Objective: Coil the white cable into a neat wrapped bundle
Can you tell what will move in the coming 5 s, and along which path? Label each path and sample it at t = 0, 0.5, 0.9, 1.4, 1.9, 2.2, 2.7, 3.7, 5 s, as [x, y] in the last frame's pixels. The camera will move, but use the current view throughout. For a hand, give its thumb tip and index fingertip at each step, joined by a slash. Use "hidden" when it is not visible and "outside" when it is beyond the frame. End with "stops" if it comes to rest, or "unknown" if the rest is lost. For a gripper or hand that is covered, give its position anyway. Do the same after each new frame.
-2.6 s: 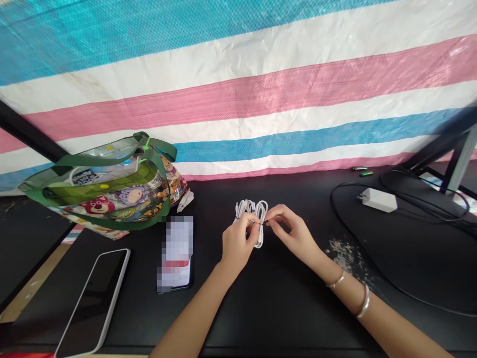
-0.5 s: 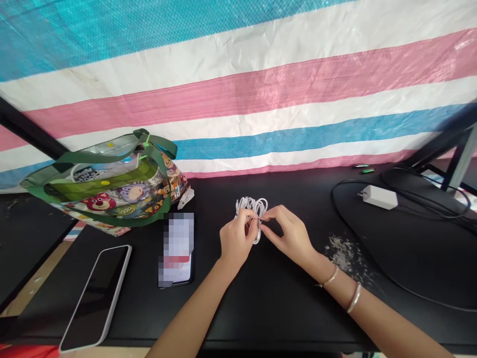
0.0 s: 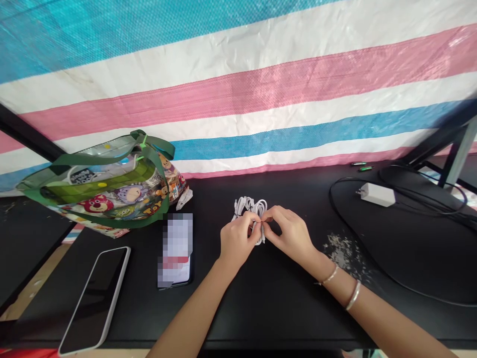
right hand: [267, 218]/[263, 224] [268, 219]/[263, 225] [264, 220]/[261, 226] [262, 220]/[261, 225] [268, 220]/[262, 224] [268, 219]/[262, 223] [265, 219]/[258, 227] [263, 219]/[253, 220] [263, 221]/[253, 221]

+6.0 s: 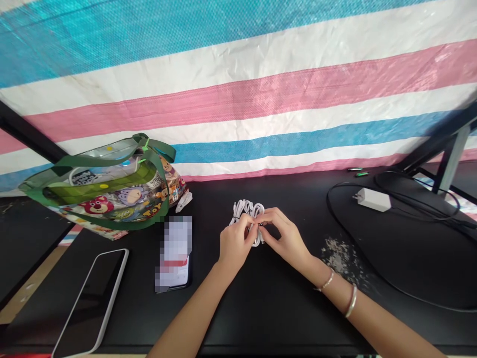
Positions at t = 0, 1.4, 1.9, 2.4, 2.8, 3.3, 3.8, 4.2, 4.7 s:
right hand: [262, 224]/[254, 225] [264, 220]/[256, 225] [263, 218]/[263, 222] [263, 220]/[262, 222] [262, 220]/[263, 230] [260, 224]/[260, 232] [263, 221]/[258, 230] [263, 222]/[256, 231] [258, 223]/[259, 222]

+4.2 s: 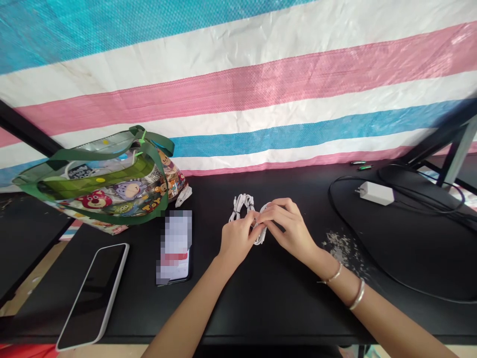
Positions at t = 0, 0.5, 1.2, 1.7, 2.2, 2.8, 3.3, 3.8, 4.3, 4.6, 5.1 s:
black twist tie: [258, 216] [258, 217] [256, 216] [258, 216] [262, 214] [271, 213] [276, 203] hidden hidden hidden hidden
left hand: [258, 223]/[259, 220] [250, 219]/[255, 218] [249, 216]/[253, 216] [251, 216]/[254, 217] [250, 216]/[253, 219] [254, 220]/[258, 215] [252, 219]/[259, 217] [248, 217]/[255, 216] [251, 219]/[256, 214] [252, 219]/[257, 214] [252, 217]/[256, 205]
right hand: [263, 216]/[257, 225] [259, 217]/[260, 216] [261, 217]/[258, 218] [261, 218]/[260, 219] [265, 216]/[265, 220] [270, 204]/[272, 210] [278, 203]/[280, 205] [270, 211]/[265, 210] [261, 215]/[262, 203] [263, 214]/[259, 207] [263, 215]/[264, 214]

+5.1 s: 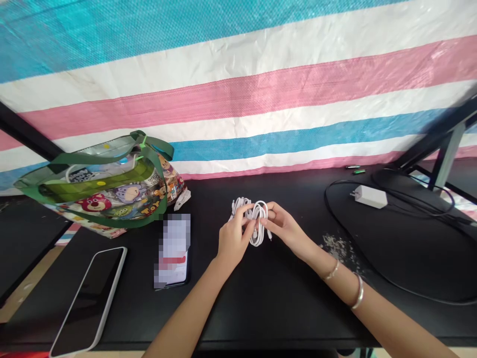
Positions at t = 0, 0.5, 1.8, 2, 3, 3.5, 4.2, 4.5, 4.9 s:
white charging cable: [258, 223] [256, 225] [257, 226] [257, 224] [257, 224] [256, 225] [256, 225] [254, 233] [253, 236]
left hand: [250, 221]/[254, 208] [248, 221]/[252, 216] [251, 218]/[254, 218] [251, 217]/[254, 217] [252, 216]/[254, 217] [251, 216]/[253, 218] [251, 218]/[256, 222] [249, 217]/[253, 219] [247, 214]/[248, 218]
right hand: [260, 218]/[262, 217] [256, 224]/[262, 222] [258, 225]/[249, 226] [259, 223]/[250, 227] [258, 222]/[251, 226] [256, 223]/[249, 227] [269, 208]/[266, 223] [265, 220]/[256, 229] [261, 215]/[258, 225]

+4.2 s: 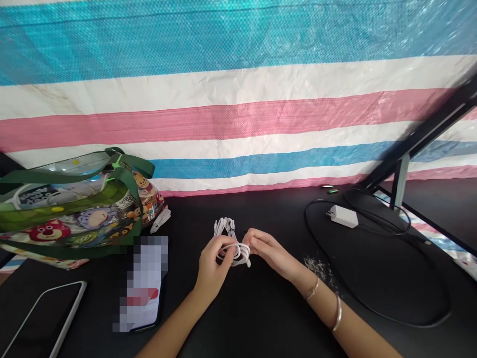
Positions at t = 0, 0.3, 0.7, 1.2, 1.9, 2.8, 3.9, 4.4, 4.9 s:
white charging cable: [236, 254] [234, 264] [233, 267] [235, 266] [232, 261] [239, 269] [239, 258] [228, 258] [225, 258]
left hand: [231, 246]/[237, 249] [229, 244]/[234, 246] [227, 241]/[229, 245] [231, 245]/[236, 245] [226, 245]/[236, 249] [245, 269]/[250, 263] [233, 250]/[243, 252] [218, 240]/[222, 247] [215, 239]/[218, 246]
right hand: [248, 237]/[247, 251] [244, 251]/[236, 258] [241, 244]/[239, 253] [262, 221]/[256, 230] [271, 214]/[265, 222] [246, 237]/[243, 245] [241, 244]/[239, 241] [235, 257]/[233, 253] [237, 282]/[229, 266]

